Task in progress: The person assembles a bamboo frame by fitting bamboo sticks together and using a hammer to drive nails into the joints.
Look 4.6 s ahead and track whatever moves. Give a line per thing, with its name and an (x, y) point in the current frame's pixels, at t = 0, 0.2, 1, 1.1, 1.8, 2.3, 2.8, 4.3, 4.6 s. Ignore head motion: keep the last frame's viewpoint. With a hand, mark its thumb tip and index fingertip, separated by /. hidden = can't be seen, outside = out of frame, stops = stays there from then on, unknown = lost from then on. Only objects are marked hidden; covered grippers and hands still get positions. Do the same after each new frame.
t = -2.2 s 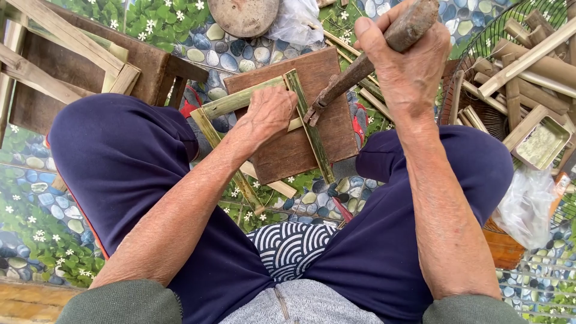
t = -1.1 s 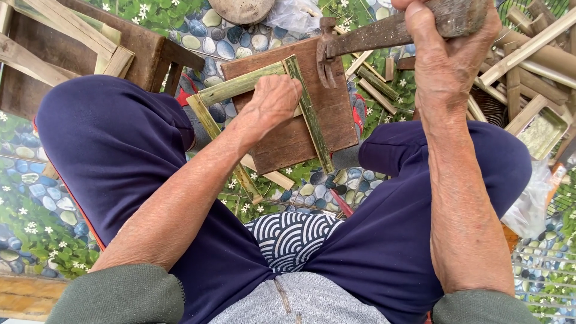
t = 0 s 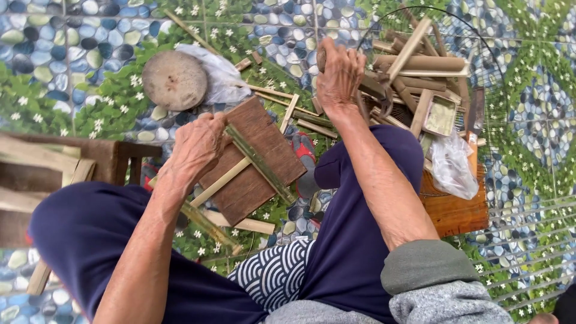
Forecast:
claw hammer with wooden handle: (364, 83) (359, 97) (355, 104) stops
green bamboo frame: (220, 180) (217, 183) (225, 185) (226, 184) (228, 176) (222, 157) (238, 155) stops
left hand: (232, 135)/(218, 131) (226, 134)/(217, 125) (232, 146)/(234, 151) (237, 159)/(238, 162) (203, 151)/(199, 141) (194, 135)/(182, 116) (197, 134)/(191, 121) (229, 149)/(239, 144) (229, 141)/(232, 142)
right hand: (335, 60)/(324, 52) (319, 97)/(319, 85) (258, 173)/(263, 154) (255, 166)/(260, 151) (262, 164)/(268, 153) (251, 129)/(245, 114) (260, 137)/(252, 123) (257, 160)/(247, 142) (259, 156)/(247, 138)

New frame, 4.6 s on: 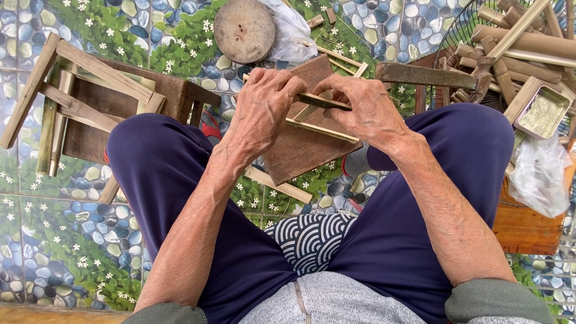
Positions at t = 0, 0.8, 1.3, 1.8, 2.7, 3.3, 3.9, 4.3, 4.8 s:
green bamboo frame: (304, 112) (305, 104) (304, 95) (295, 41) (294, 30) (297, 23) (294, 23) (290, 23) (287, 21)
left hand: (296, 92)/(298, 94) (289, 72)/(295, 66) (250, 41)/(249, 25) (248, 55)/(233, 40) (227, 40)/(226, 22) (222, 36)/(224, 14) (214, 34)/(222, 15) (209, 34)/(217, 16) (207, 30)/(213, 18)
right hand: (322, 114)/(315, 92) (320, 94)/(317, 82) (327, 71)/(326, 62) (359, 30)/(364, 19) (363, 28)/(373, 4) (365, 28)/outside (367, 27)/outside (366, 29)/outside (364, 30)/outside

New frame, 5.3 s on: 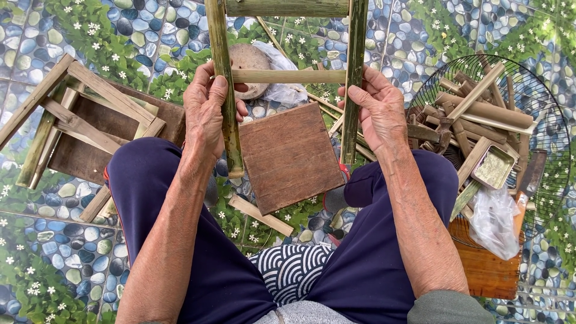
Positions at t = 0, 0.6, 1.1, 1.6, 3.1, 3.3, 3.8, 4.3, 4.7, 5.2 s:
green bamboo frame: (288, 76) (287, 73) (285, 95) (271, 100) (261, 102) (261, 102) (275, 92) (284, 93) (285, 90) (288, 87)
left hand: (222, 75)/(228, 66) (219, 73)/(222, 66) (215, 64)/(212, 63) (210, 54)/(197, 51) (207, 68)/(186, 44) (211, 62)/(191, 46) (220, 79)/(209, 67) (219, 74)/(217, 65) (224, 87)/(215, 62) (224, 87)/(218, 61)
right hand: (349, 89)/(353, 66) (349, 88)/(359, 64) (350, 127)/(394, 105) (340, 134)/(362, 123) (333, 136)/(328, 125) (329, 133)/(326, 122) (325, 119)/(340, 98) (336, 114)/(342, 98) (340, 108)/(345, 94) (345, 103)/(351, 86)

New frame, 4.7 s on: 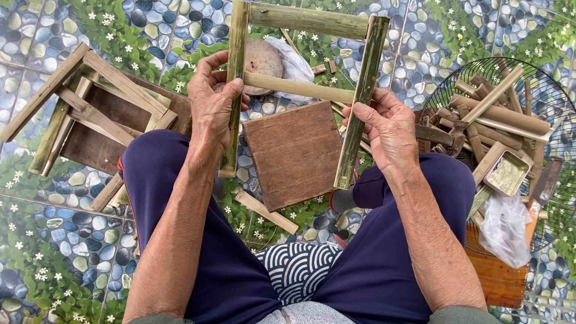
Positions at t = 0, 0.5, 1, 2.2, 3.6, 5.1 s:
green bamboo frame: (300, 87) (303, 84) (294, 127) (321, 120) (309, 115) (319, 112)
left hand: (239, 82)/(231, 57) (239, 82)/(234, 56) (261, 135)/(247, 119) (300, 135)/(319, 102) (301, 125)/(310, 108) (315, 110)/(324, 106)
right hand: (355, 107)/(361, 93) (360, 103)/(366, 86) (334, 129)/(337, 118) (323, 125)/(322, 105) (306, 126)/(311, 134) (324, 117)/(322, 127)

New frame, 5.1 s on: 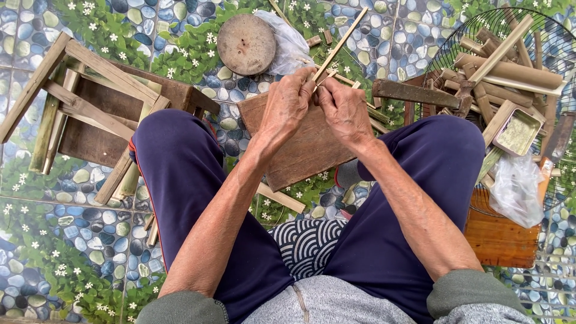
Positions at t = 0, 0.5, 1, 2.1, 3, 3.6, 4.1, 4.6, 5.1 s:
claw hammer with wooden handle: (421, 95) (421, 95) (421, 95) (436, 76) (511, 20) (340, 61) (247, 76) (237, 82) (244, 94)
green bamboo frame: (315, 81) (311, 75) (281, 81) (294, 81) (299, 110) (300, 115) stops
left hand: (311, 80)/(320, 74) (306, 74)/(311, 65) (247, 56)/(257, 47) (260, 62)/(265, 57) (256, 111)/(260, 107) (268, 134)/(256, 116) (266, 133)/(261, 134) (265, 133)/(259, 135) (265, 128)/(260, 133)
right hand: (321, 86)/(320, 98) (314, 78)/(310, 96) (356, 60)/(352, 55) (406, 92)/(411, 73) (496, 24)/outside (338, 19)/(351, 10) (238, 76)/(240, 35) (233, 93)/(234, 57) (233, 97)/(243, 83)

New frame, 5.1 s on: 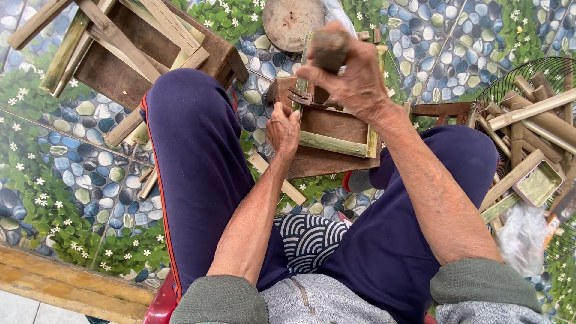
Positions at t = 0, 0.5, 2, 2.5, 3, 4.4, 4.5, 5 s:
claw hammer with wooden handle: (324, 70) (359, 83) (367, 68) (357, 70) (354, 71) (369, 66) (369, 65) (363, 68)
left hand: (297, 111)/(290, 114) (297, 113)/(291, 118) (298, 111)/(293, 117) (298, 112)/(292, 117) (298, 111)/(292, 116) (309, 104)/(272, 83) (306, 103)/(271, 86) (295, 103)/(271, 93)
right hand: (298, 70)/(311, 57) (366, 43)/(377, 34) (398, 12)/(402, 19) (377, 21)/(389, 34) (371, 23)/(380, 34) (416, 21)/(401, 12) (417, 20)/(398, 11) (404, 27)/(384, 15)

